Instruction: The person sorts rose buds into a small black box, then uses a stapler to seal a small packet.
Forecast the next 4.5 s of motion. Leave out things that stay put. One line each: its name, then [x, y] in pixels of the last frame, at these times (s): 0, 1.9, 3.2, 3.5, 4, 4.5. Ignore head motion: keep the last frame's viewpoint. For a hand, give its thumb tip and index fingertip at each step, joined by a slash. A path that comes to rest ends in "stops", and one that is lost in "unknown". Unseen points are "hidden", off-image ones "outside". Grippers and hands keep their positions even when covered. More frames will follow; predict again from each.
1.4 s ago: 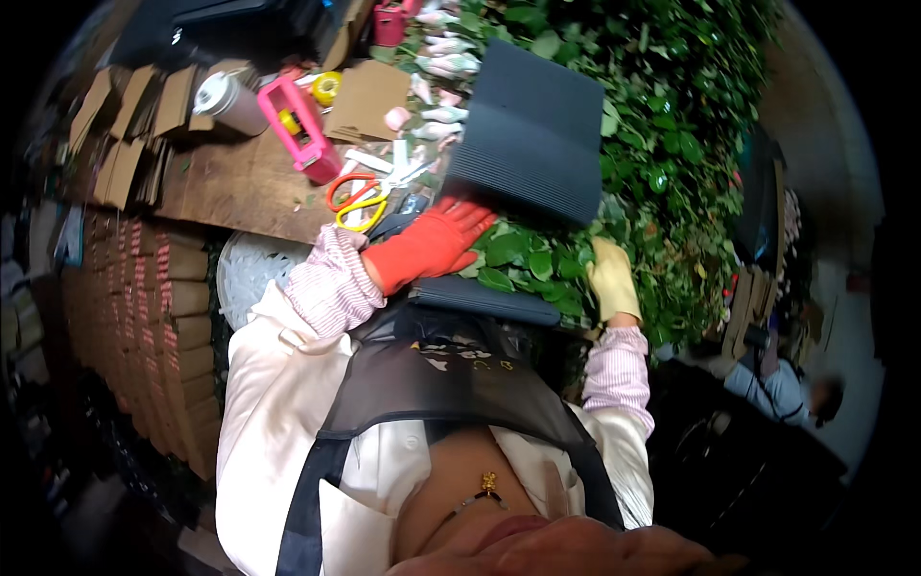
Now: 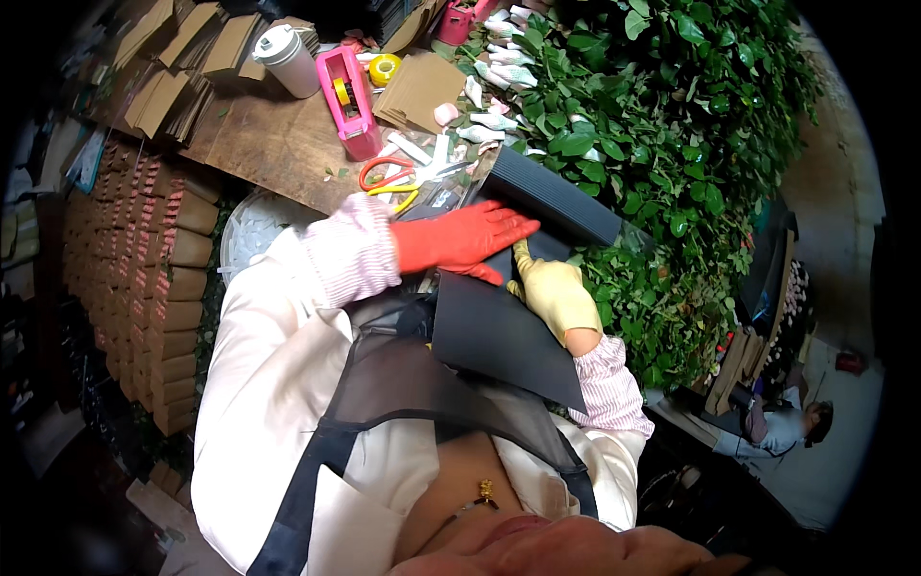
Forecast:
black corrugated wrapping sheet: [518, 281] [517, 270] [529, 257] stops
small brown cardboard piece: [419, 91] [503, 234] stops
leafy pink rose stem: hidden hidden hidden [619, 138] [602, 146] [588, 134]
left hand: [498, 276]/[537, 233] [496, 283]/[526, 244] [470, 256]/[484, 245] [465, 253]/[481, 244] [468, 253]/[483, 244] [474, 249]/[484, 241]
right hand: [514, 287]/[522, 234] [508, 262]/[539, 221] [637, 157]/[637, 153] [660, 165]/[663, 160] [645, 172]/[646, 161] [640, 177]/[641, 164]

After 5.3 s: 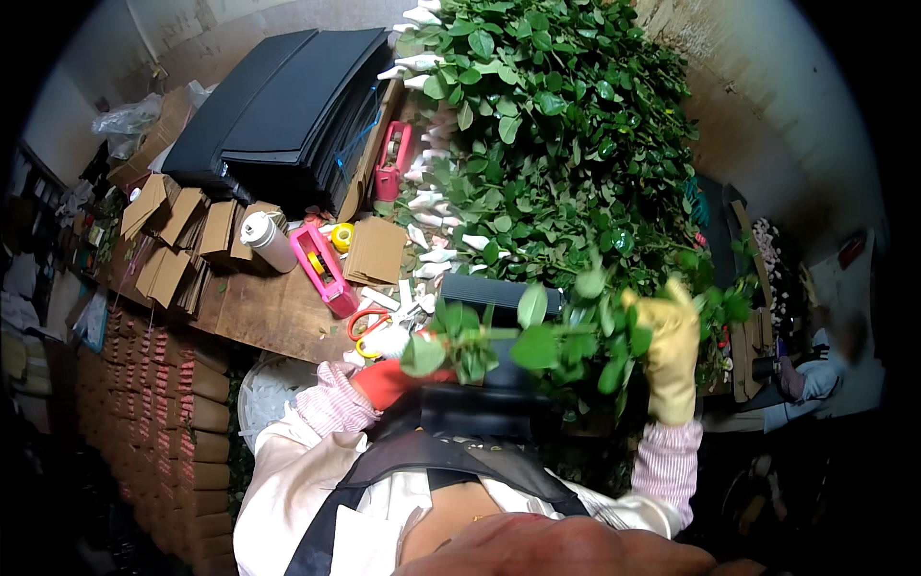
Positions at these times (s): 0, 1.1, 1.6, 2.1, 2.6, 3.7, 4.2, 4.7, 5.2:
leafy pink rose stem: [532, 338] [551, 380] stops
leafy rose stem with netted bud: hidden [554, 265] [587, 241] [577, 241] [600, 252] stops
bunch of leafy roses with netted buds: [525, 86] [525, 86] [525, 86] [525, 86] [525, 86] [518, 109] [512, 178] [531, 219] [531, 220]
white mesh bud sleeve: [386, 343] [462, 376] stops
left hand: [462, 367]/[471, 337] [457, 387]/[465, 371] stops
right hand: [636, 310]/[632, 314] [643, 362]/[652, 338] [567, 236]/[565, 220] [591, 253]/[579, 228] [563, 229]/[563, 208] [564, 121]/[556, 100] [567, 186]/[559, 161] [578, 258]/[563, 225] [607, 287]/[607, 282]

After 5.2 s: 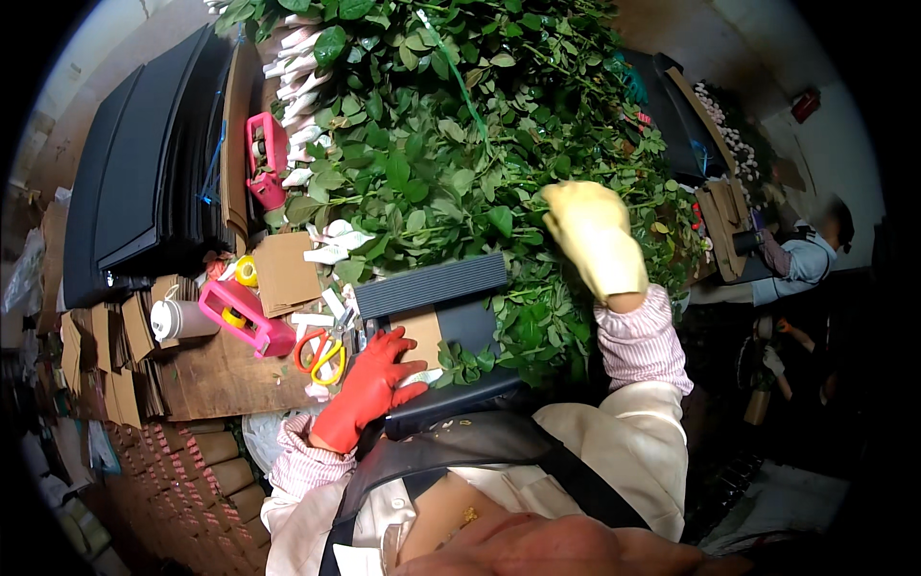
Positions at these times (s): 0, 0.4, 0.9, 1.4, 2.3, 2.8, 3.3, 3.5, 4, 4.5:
leafy rose stem with netted bud: [453, 230] [445, 197] [447, 244] [447, 244] [447, 244] [447, 244] hidden hidden hidden hidden
leafy pink rose stem: [468, 216] [459, 167] [520, 328] [502, 330] stops
leafy pink rose stem: hidden hidden hidden [467, 212] [508, 310] [497, 314] stops
leafy pink rose stem: hidden hidden hidden hidden hidden [468, 211] [483, 273] [501, 309] stops
leafy pink rose stem: hidden hidden hidden hidden hidden hidden hidden [422, 189] [422, 189] [406, 159]
left hand: [421, 387]/[425, 366] [423, 382]/[426, 362] [426, 386]/[411, 321] [425, 364]/[421, 343] [422, 363]/[409, 318] [418, 353]/[414, 330] [417, 346]/[406, 317] [417, 344]/[399, 309] [413, 344]/[405, 314] [419, 342]/[408, 311]
right hand: [552, 218]/[550, 210] [534, 178]/[518, 163] [591, 308]/[575, 302] [535, 230]/[529, 214] [613, 309]/[590, 289] [536, 219]/[528, 191] [618, 231]/[590, 220] [606, 282]/[586, 277] [536, 221]/[533, 199] [611, 198]/[595, 173]

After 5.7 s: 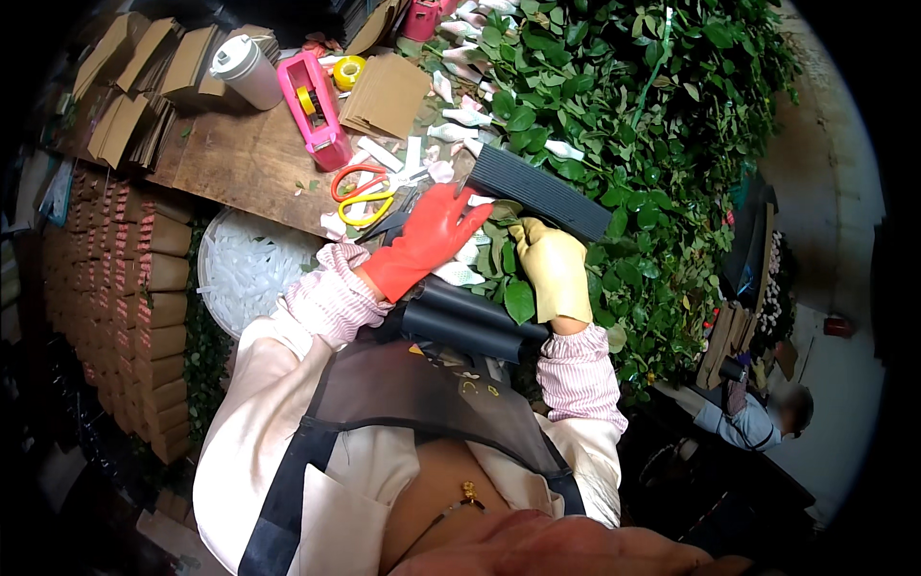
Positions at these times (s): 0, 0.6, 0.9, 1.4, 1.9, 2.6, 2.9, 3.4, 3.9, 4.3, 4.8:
white mesh bud sleeve: [475, 202] [463, 206] [433, 176] hidden hidden hidden hidden hidden hidden hidden hidden
white mesh bud sleeve: [470, 230] [470, 230] [470, 230] [442, 202] [433, 245] [419, 253] [420, 250] [410, 238] hidden hidden hidden
white mesh bud sleeve: [459, 274] [459, 274] [459, 274] [459, 274] [459, 274] [461, 270] [455, 270] [445, 262] hidden hidden hidden
left hand: [485, 222]/[473, 201] [476, 207]/[460, 209] [415, 171]/[414, 179] [433, 203]/[431, 191] [451, 249]/[443, 242] [433, 272]/[423, 256] [435, 274]/[425, 253] [424, 258]/[418, 252] [333, 276]/[321, 251] [461, 274]/[445, 200] [461, 262]/[476, 238]
right hand: [516, 228]/[523, 224] [515, 236]/[527, 224] [513, 238]/[526, 225] [506, 252]/[523, 225] [489, 266]/[516, 230] [483, 284]/[494, 276] [478, 279]/[486, 271] [487, 279]/[491, 271] [496, 281]/[489, 276] [494, 270]/[501, 264] [489, 265]/[495, 258]

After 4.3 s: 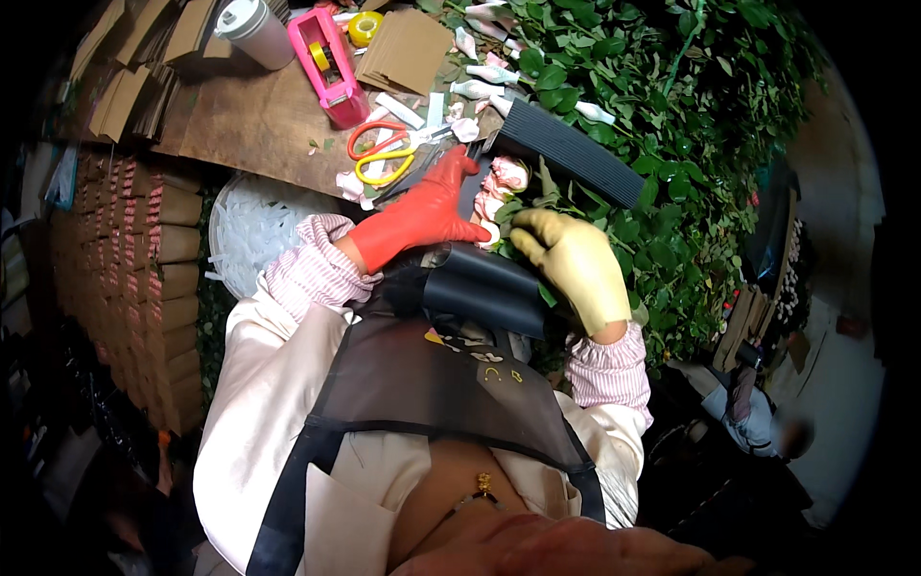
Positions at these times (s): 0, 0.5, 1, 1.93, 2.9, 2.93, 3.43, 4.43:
left hand: [486, 237]/[470, 160] [487, 224]/[504, 199] [499, 226]/[502, 206] [448, 193]/[455, 183] [491, 225]/[493, 219] [492, 228]/[493, 221] [491, 228]/[472, 146] [496, 216]/[484, 173]
right hand: [522, 233]/[529, 228] [517, 229]/[523, 221] [511, 230]/[522, 224] [520, 229]/[529, 220] [523, 231]/[532, 224] [521, 230]/[531, 222] [519, 228]/[524, 219] [517, 217]/[517, 205]

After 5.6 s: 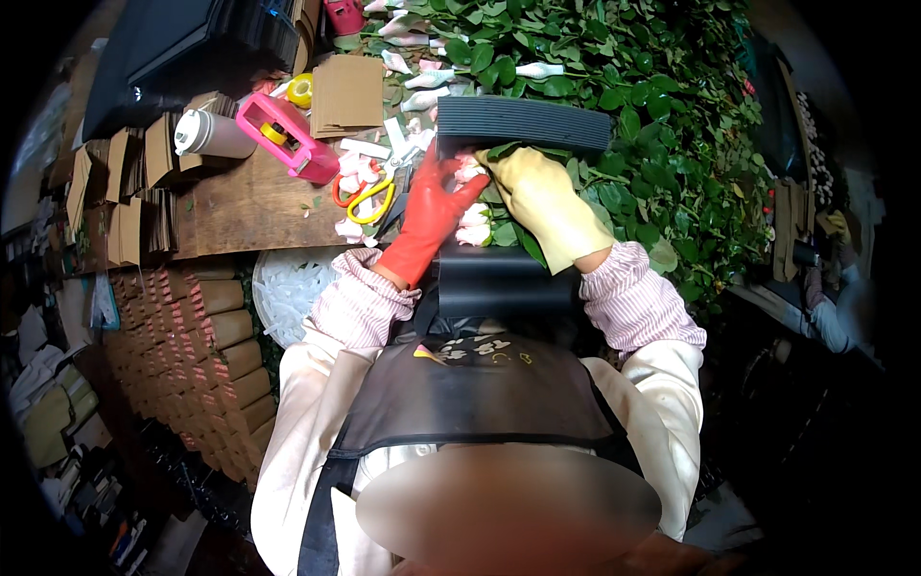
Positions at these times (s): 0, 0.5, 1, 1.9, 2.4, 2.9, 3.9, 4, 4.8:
black corrugated wrapping sheet: [512, 209] [518, 219] [511, 185] [516, 208] stops
small brown cardboard piece: [347, 94] [347, 94] [347, 94] [347, 94] [330, 95] [498, 202] [492, 186] stops
leafy rose stem with netted bud: hidden hidden hidden hidden hidden hidden [533, 19] [544, 9] [593, 238]
left hand: [489, 182]/[446, 149] [483, 174]/[450, 142] [442, 178]/[448, 159] [510, 223]/[516, 174] [511, 233]/[515, 187] [504, 212]/[514, 176] [469, 234]/[479, 217] [470, 233]/[481, 216] [470, 259]/[491, 211]
right hand: [498, 171]/[490, 160] [563, 310]/[582, 319] [523, 215]/[526, 181] [365, 109]/[362, 96] [340, 77]/[322, 73] [516, 186]/[520, 190] [591, 38]/[580, 12] [617, 43]/[602, 9] [677, 263]/[675, 234]

